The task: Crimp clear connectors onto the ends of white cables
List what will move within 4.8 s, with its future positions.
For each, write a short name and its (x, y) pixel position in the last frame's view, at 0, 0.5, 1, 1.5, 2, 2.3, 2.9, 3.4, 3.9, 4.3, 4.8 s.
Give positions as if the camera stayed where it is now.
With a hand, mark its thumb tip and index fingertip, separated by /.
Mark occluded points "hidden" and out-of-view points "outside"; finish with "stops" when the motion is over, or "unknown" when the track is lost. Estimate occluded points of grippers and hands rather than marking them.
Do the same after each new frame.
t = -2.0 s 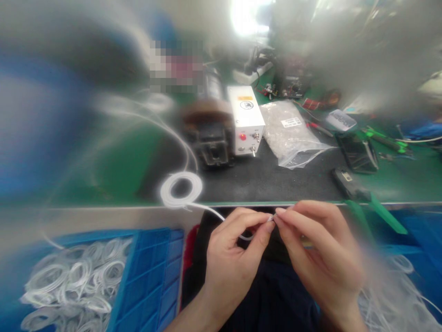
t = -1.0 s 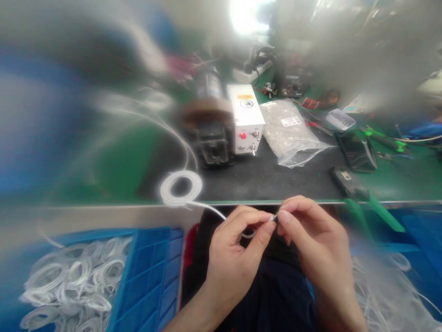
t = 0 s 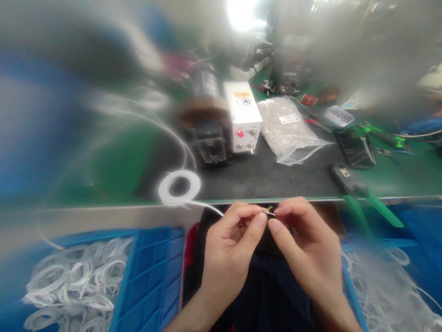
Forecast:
left hand: (263, 220)/(265, 217) (260, 219)/(263, 219) (253, 216)/(254, 225) (256, 217)/(257, 225) (258, 219)/(260, 224) (259, 221)/(261, 220) (259, 221)/(261, 224) (266, 227)/(267, 229) (264, 223)/(264, 227) (263, 225)/(264, 228) (264, 226)/(266, 232)
right hand: (270, 223)/(274, 223) (265, 221)/(266, 227) (263, 221)/(266, 229) (261, 224)/(265, 217) (264, 220)/(265, 226) (268, 218)/(269, 226) (269, 223)/(270, 229) (271, 221)/(274, 228) (273, 225)/(275, 226) (272, 223)/(277, 231) (274, 227)/(274, 222)

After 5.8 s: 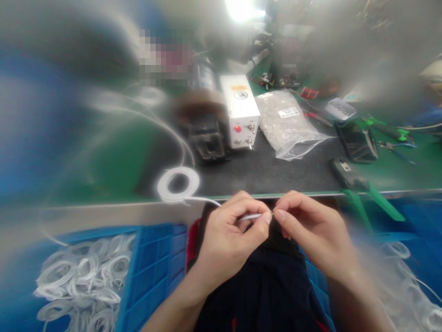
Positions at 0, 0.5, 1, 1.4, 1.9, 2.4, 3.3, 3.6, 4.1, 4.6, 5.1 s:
coiled white cable: (178, 184) (178, 185) (179, 185) (180, 185) (181, 183) (182, 183) (217, 180) (235, 182) (235, 182) (229, 183) (229, 182)
green-handled crimping pliers: (360, 189) (360, 189) (360, 189) (360, 189) (360, 189) (360, 189) (356, 191) (363, 194) (364, 196) (349, 198) (349, 199)
left hand: (267, 216)/(268, 222) (269, 218)/(271, 222) (271, 214)/(273, 219) (271, 212)/(275, 217) (272, 206)/(273, 212) (275, 207)/(277, 214) (322, 185)/(323, 190) (341, 185)/(338, 190) (336, 195)/(337, 200) stops
right hand: (276, 216)/(277, 219) (276, 213)/(278, 221) (282, 215)/(280, 214) (283, 211)/(283, 215) (279, 204)/(281, 212) (285, 206)/(283, 209) (337, 207)/(378, 187) (351, 208)/(366, 194) (333, 227)/(326, 207) (321, 222)/(325, 216) (320, 221)/(325, 217)

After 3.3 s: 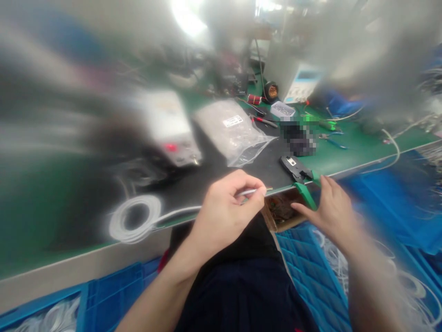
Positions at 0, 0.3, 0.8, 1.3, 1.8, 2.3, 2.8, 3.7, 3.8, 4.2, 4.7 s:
coiled white cable: (135, 218) (160, 214) (164, 212) (159, 214) (159, 214) (159, 214) (152, 215) (132, 221) (131, 221) (129, 221) (134, 220)
green-handled crimping pliers: (305, 183) (310, 184) (297, 192) (290, 196) (289, 196) (290, 197) (307, 186) (300, 178) stops
clear plastic connector: hidden hidden hidden hidden hidden hidden hidden hidden hidden (256, 146) (257, 193)
left hand: (261, 191)/(264, 195) (278, 186)/(278, 191) (278, 196)/(281, 199) (278, 197)/(281, 201) (279, 198)/(282, 201) (280, 198)/(282, 202) (267, 196)/(265, 203) (235, 198)/(237, 205) (233, 199)/(236, 206) (234, 197)/(238, 204) (240, 202)/(244, 210)
right hand: (295, 201)/(322, 175) (304, 199)/(315, 182) (282, 226)/(276, 207) (275, 222)/(278, 215) (276, 222)/(279, 216) (277, 222)/(280, 219) (297, 199)/(313, 185) (253, 151)/(252, 149) (255, 150)/(253, 142) (252, 148)/(253, 147) (259, 192)/(252, 185)

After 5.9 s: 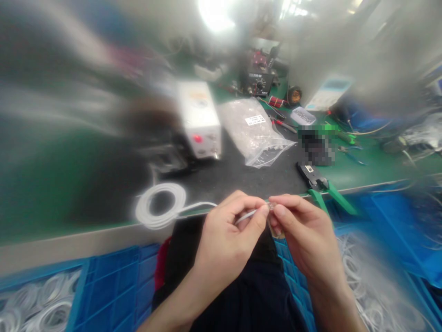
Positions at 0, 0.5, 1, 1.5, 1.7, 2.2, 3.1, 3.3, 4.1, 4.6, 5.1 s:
coiled white cable: (161, 205) (158, 205) (157, 206) (156, 206) (154, 207) (142, 210) (142, 210) (143, 211) (100, 218) (106, 217) (106, 217)
clear plastic connector: (271, 207) (268, 213) (269, 219) (269, 217) (264, 207) (230, 164) (216, 186) (216, 188) (176, 179) (173, 174) (171, 171)
left hand: (265, 210)/(269, 217) (264, 218)/(268, 223) (264, 225)/(270, 224) (265, 224)/(262, 224) (261, 216)/(249, 210) (216, 183)/(208, 166) (211, 187)/(219, 182) (210, 188)/(219, 183) (131, 233)/(127, 222) stops
right hand: (276, 211)/(271, 202) (273, 219)/(269, 209) (274, 227)/(271, 214) (272, 223)/(267, 214) (271, 212)/(267, 193) (225, 205)/(223, 213) (216, 208)/(218, 219) (216, 209)/(219, 222) (175, 194)/(187, 204) (170, 185)/(178, 195) (168, 181)/(176, 190)

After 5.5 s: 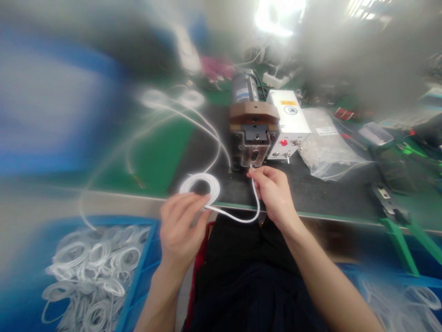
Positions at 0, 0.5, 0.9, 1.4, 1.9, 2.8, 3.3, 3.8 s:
coiled white cable: (200, 190) (200, 190) (200, 191) (200, 192) (219, 207) (226, 208) stops
clear plastic connector: (251, 166) (251, 166) (250, 168) (265, 206) (283, 217) (289, 214) (290, 219) (291, 213)
left hand: (205, 210)/(209, 198) (205, 210)/(209, 198) (205, 210)/(209, 198) (207, 212)/(209, 198) (228, 224)/(229, 214) (236, 224)/(236, 211) stops
right hand: (249, 169)/(249, 178) (249, 169)/(248, 178) (247, 180)/(249, 191) (268, 223)/(272, 236) (285, 235)/(293, 254) (293, 236)/(298, 252) (289, 235)/(301, 256) (288, 230)/(300, 253)

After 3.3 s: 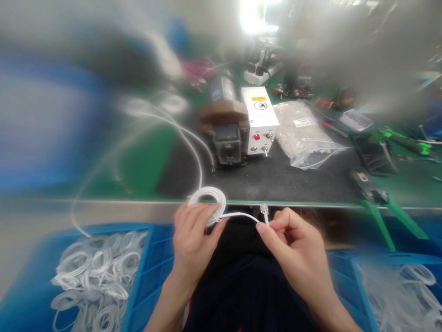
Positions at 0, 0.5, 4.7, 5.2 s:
coiled white cable: (137, 107) (137, 107) (129, 104) (130, 123)
left hand: (221, 219)/(218, 207) (222, 220)/(218, 207) (195, 145)/(203, 142) (184, 175)/(192, 176)

